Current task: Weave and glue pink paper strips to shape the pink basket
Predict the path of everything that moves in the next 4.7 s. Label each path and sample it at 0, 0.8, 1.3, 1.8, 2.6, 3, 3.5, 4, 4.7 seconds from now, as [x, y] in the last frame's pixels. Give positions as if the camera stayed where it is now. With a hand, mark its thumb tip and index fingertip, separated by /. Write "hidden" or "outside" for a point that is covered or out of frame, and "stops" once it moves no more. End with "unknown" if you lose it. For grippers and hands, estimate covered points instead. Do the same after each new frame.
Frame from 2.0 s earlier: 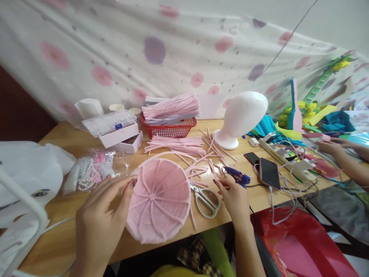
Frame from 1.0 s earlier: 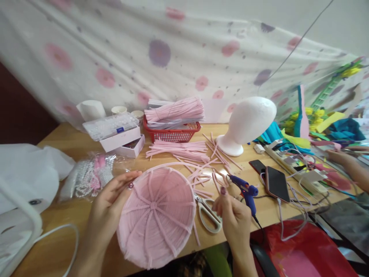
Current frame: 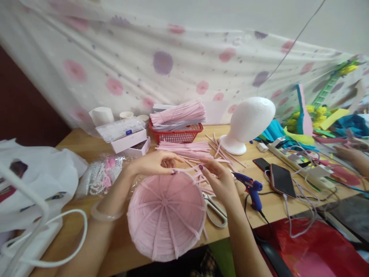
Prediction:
blue hot glue gun: [250, 187] [250, 187] [250, 187] [250, 187] [250, 187] [250, 187] [250, 185] [262, 190] [204, 176]
long pink strip: [190, 168] [189, 171] [195, 172] [195, 175] [185, 170] [190, 169] [200, 168] [214, 156] [211, 149]
left hand: [176, 174]/[184, 164] [174, 179]/[181, 169] [183, 171]/[186, 171] [183, 177]/[188, 169] [165, 157]/[169, 151] [177, 165]/[180, 161] [184, 171]/[183, 173] [191, 169]/[184, 165] [190, 160]/[185, 162]
right hand: [200, 167]/[198, 162] [281, 215]/[269, 221] [241, 212]/[240, 221] [196, 177]/[196, 185] [232, 193]/[241, 176] [245, 191]/[241, 207] [248, 186]/[260, 188] [246, 187]/[244, 190] [191, 178]/[191, 177]

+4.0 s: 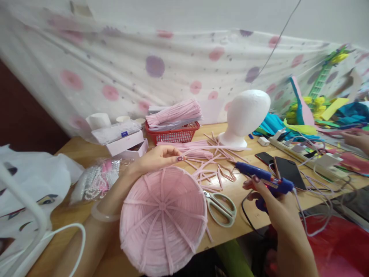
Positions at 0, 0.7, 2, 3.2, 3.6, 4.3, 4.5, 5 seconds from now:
blue hot glue gun: [265, 180] [199, 167] [200, 167] [209, 169] [213, 171] [216, 174] [216, 174] [257, 164]
long pink strip: [210, 148] [206, 140] [213, 144] [211, 146] [212, 147] [213, 147] [214, 147] [216, 151]
left hand: [187, 161]/[180, 161] [185, 153]/[181, 157] [186, 153]/[182, 158] [185, 155]/[182, 157] [186, 155]/[182, 157] [184, 156]/[182, 157] [184, 156]/[182, 157] [188, 158]/[183, 159]
right hand: [248, 178]/[247, 183] [185, 170]/[187, 170] [187, 171]/[183, 158] [195, 173]/[197, 172] [199, 174]/[205, 177] [202, 177]/[205, 177] [202, 177]/[204, 177] [244, 161]/[248, 172]

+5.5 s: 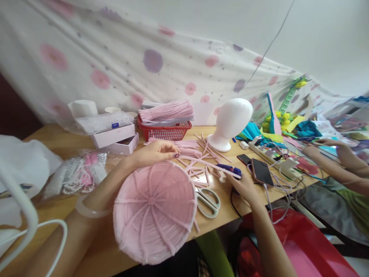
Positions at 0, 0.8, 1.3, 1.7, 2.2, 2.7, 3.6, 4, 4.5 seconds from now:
pink woven basket: [155, 212] [158, 207] [160, 203] [161, 204] [159, 219] [162, 234] [161, 195] [157, 190] [156, 194]
long pink strip: [206, 163] [172, 157] [171, 158] [170, 159] [166, 165] [164, 192] hidden hidden hidden
left hand: [183, 157]/[177, 158] [154, 166]/[158, 147] [152, 169]/[161, 149] [152, 168]/[162, 151] [154, 177]/[162, 172] [140, 212]/[142, 203] [143, 195]/[139, 192] [151, 205]/[137, 201] [150, 212]/[136, 214]
right hand: [226, 170]/[230, 174] [186, 161]/[180, 151] [186, 163]/[186, 166] [186, 168]/[184, 171] [185, 172]/[184, 176] [189, 193]/[192, 199] [189, 184]/[192, 188] [185, 185]/[187, 188] [184, 195]/[184, 197]

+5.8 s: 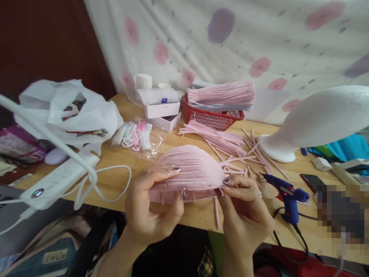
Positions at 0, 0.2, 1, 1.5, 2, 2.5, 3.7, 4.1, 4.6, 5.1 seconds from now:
pink woven basket: [184, 174] [185, 172] [185, 173] [187, 174] [183, 174] [178, 172] [188, 168] [183, 174] [177, 169] [177, 173]
left hand: [175, 190]/[175, 176] [178, 186]/[175, 177] [176, 189]/[174, 174] [171, 190]/[176, 175] [170, 194]/[167, 170] [172, 186]/[160, 164] [181, 179]/[187, 186] [182, 163]/[175, 139] [175, 165]/[171, 149] unknown
right hand: [218, 188]/[222, 191] [219, 187]/[222, 189] [219, 186]/[222, 189] [217, 186]/[222, 190] [214, 188]/[217, 191] [204, 186]/[203, 189] [220, 162]/[220, 159] [211, 168]/[211, 166] [203, 175]/[204, 174] [209, 180]/[211, 176]

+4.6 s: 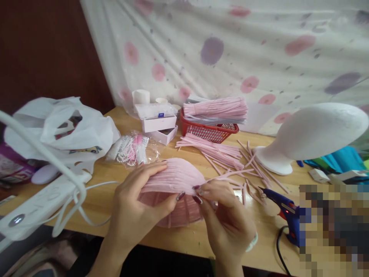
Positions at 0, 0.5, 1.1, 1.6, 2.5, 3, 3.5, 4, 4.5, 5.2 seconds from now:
pink woven basket: [172, 191] [173, 194] [174, 189] [160, 173] [162, 185] [167, 187] stops
short pink strip: hidden hidden hidden hidden [246, 184] [232, 183] [228, 196] [227, 197] [229, 196] [230, 193]
right hand: [200, 196]/[201, 198] [206, 202]/[208, 198] [185, 239]/[176, 221] [192, 218]/[187, 205] [243, 195]/[248, 196] [223, 180]/[225, 182] [213, 192]/[222, 196] [215, 193]/[225, 198] [216, 193]/[224, 197] [219, 191]/[222, 193]

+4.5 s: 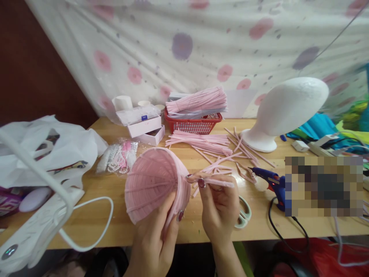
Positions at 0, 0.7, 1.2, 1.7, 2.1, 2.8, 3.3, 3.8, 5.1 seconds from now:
short pink strip: [211, 181] [212, 178] [212, 177] [210, 169] [203, 172] [196, 197] [203, 174] [257, 178] hidden
left hand: [172, 216]/[175, 194] [173, 217]/[177, 195] [173, 216]/[178, 195] [174, 217]/[179, 196] [175, 219]/[180, 198] [174, 217]/[178, 196] [175, 217]/[178, 196] [175, 220]/[176, 197] [177, 224]/[176, 203]
right hand: [201, 181]/[206, 182] [203, 178]/[204, 179] [205, 177]/[203, 179] [204, 174]/[206, 177] [202, 176]/[204, 176] [205, 193]/[199, 199] [207, 179]/[207, 175] [253, 176]/[252, 176] [260, 200]/[255, 193]

